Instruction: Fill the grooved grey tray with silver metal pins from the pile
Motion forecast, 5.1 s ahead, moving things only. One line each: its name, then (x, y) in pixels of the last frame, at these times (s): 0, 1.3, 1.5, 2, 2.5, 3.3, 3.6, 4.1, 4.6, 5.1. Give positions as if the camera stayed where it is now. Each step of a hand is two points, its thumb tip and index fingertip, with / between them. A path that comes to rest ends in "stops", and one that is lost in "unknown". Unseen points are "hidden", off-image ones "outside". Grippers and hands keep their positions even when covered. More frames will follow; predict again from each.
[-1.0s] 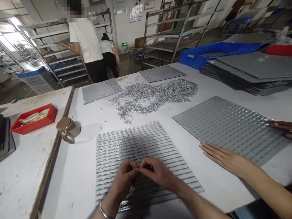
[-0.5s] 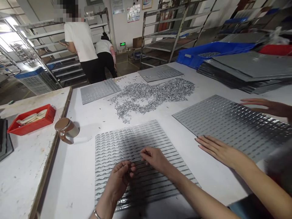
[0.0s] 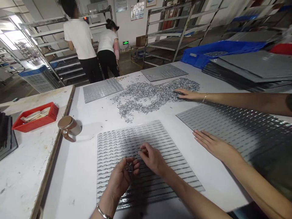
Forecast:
small bunch of silver metal pins: (130, 167) (131, 173) (137, 178) (129, 177) (136, 177) (142, 183) (140, 186) (133, 182) (128, 183) (146, 192)
left hand: (127, 157)/(133, 158) (134, 166)/(134, 165) (141, 171)/(139, 172) (132, 166)/(132, 168) (132, 164)/(141, 167) (143, 174)/(146, 180) (142, 175)/(142, 184) (135, 173)/(135, 170) (131, 170)/(133, 173) (146, 181)/(147, 186)
right hand: (140, 153)/(138, 151) (141, 161)/(140, 164) (142, 170)/(142, 174) (144, 158)/(143, 162) (142, 173)/(137, 175) (147, 175)/(145, 179) (145, 178)/(144, 181) (151, 161)/(148, 161) (145, 164)/(143, 165) (150, 177)/(150, 180)

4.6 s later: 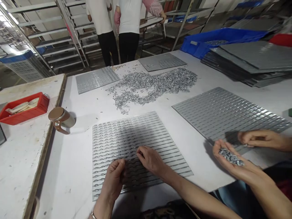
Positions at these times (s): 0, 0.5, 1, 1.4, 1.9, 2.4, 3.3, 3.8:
small bunch of silver metal pins: (123, 172) (140, 180) (126, 174) (136, 180) (123, 177) (137, 182) (124, 179) (119, 181)
left hand: (126, 161)/(128, 163) (140, 170)/(141, 174) (128, 162)/(128, 166) (139, 171)/(139, 175) (124, 165)/(125, 164) (124, 162)/(139, 164) (127, 169)/(127, 169) (122, 169)/(121, 173)
right hand: (140, 154)/(138, 155) (144, 166)/(144, 169) (140, 157)/(139, 160) (141, 170)/(139, 171) (141, 160)/(140, 161) (141, 175)/(136, 176) (149, 169)/(145, 169) (143, 165)/(141, 169)

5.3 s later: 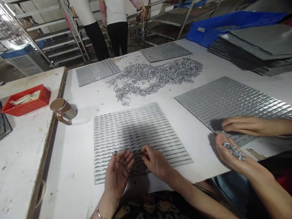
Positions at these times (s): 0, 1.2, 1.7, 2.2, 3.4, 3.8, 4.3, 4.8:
small bunch of silver metal pins: (124, 167) (120, 162) (129, 171) hidden (108, 172) (111, 168) (112, 168) (115, 167)
right hand: (144, 155)/(142, 156) (147, 161)/(143, 162) (145, 161)/(142, 162) (150, 173)/(143, 173) (151, 171)/(147, 174) (145, 164)/(143, 167) stops

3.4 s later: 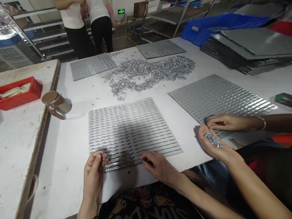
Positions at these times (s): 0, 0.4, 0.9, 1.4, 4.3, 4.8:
small bunch of silver metal pins: (102, 163) (105, 159) (106, 159) (109, 158) hidden hidden
left hand: (101, 155)/(102, 153) (104, 152)/(106, 150) (106, 152)/(107, 150) (109, 150)/(111, 150) unknown
right hand: (144, 161)/(140, 164) (138, 155)/(136, 158) (140, 155)/(138, 157) (140, 155)/(138, 160) (145, 73)/(148, 75) (125, 84)/(127, 82)

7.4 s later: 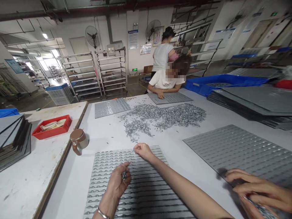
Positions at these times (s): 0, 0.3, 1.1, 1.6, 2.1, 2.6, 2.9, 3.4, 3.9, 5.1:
handful of silver metal pins: (124, 175) (121, 168) (132, 167) (132, 171) (125, 170) (129, 166) (131, 168) (128, 168) (135, 173) (133, 173)
left hand: (127, 165)/(127, 163) (124, 158)/(123, 159) (131, 152)/(137, 162) (136, 161)/(134, 167) (129, 159)/(129, 161) (132, 158)/(131, 161) (133, 159)/(133, 160) (130, 160)/(131, 159) (138, 165)/(137, 167) (138, 163)/(136, 166)
right hand: (135, 150)/(134, 151) (135, 150)/(133, 152) (138, 164)/(134, 165) (136, 163)/(136, 166) (137, 152)/(137, 155) (134, 157)/(134, 159) (137, 156)/(138, 160) (137, 154)/(135, 155) (140, 172)/(139, 174) (139, 160)/(139, 164)

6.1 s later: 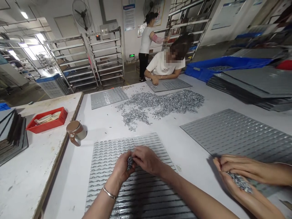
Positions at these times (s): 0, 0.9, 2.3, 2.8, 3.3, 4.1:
handful of silver metal pins: (130, 162) (127, 162) (129, 165) (133, 167) (132, 169) (125, 169)
left hand: (130, 150)/(131, 155) (128, 153)/(131, 153) (129, 152)/(133, 156) (134, 153)/(135, 160) (136, 158)/(134, 164) (129, 157)/(129, 160)
right hand: (135, 158)/(135, 162) (138, 150)/(137, 152) (138, 152)/(136, 152) (138, 159)/(137, 161) (138, 161)/(134, 160) (139, 155)/(139, 159)

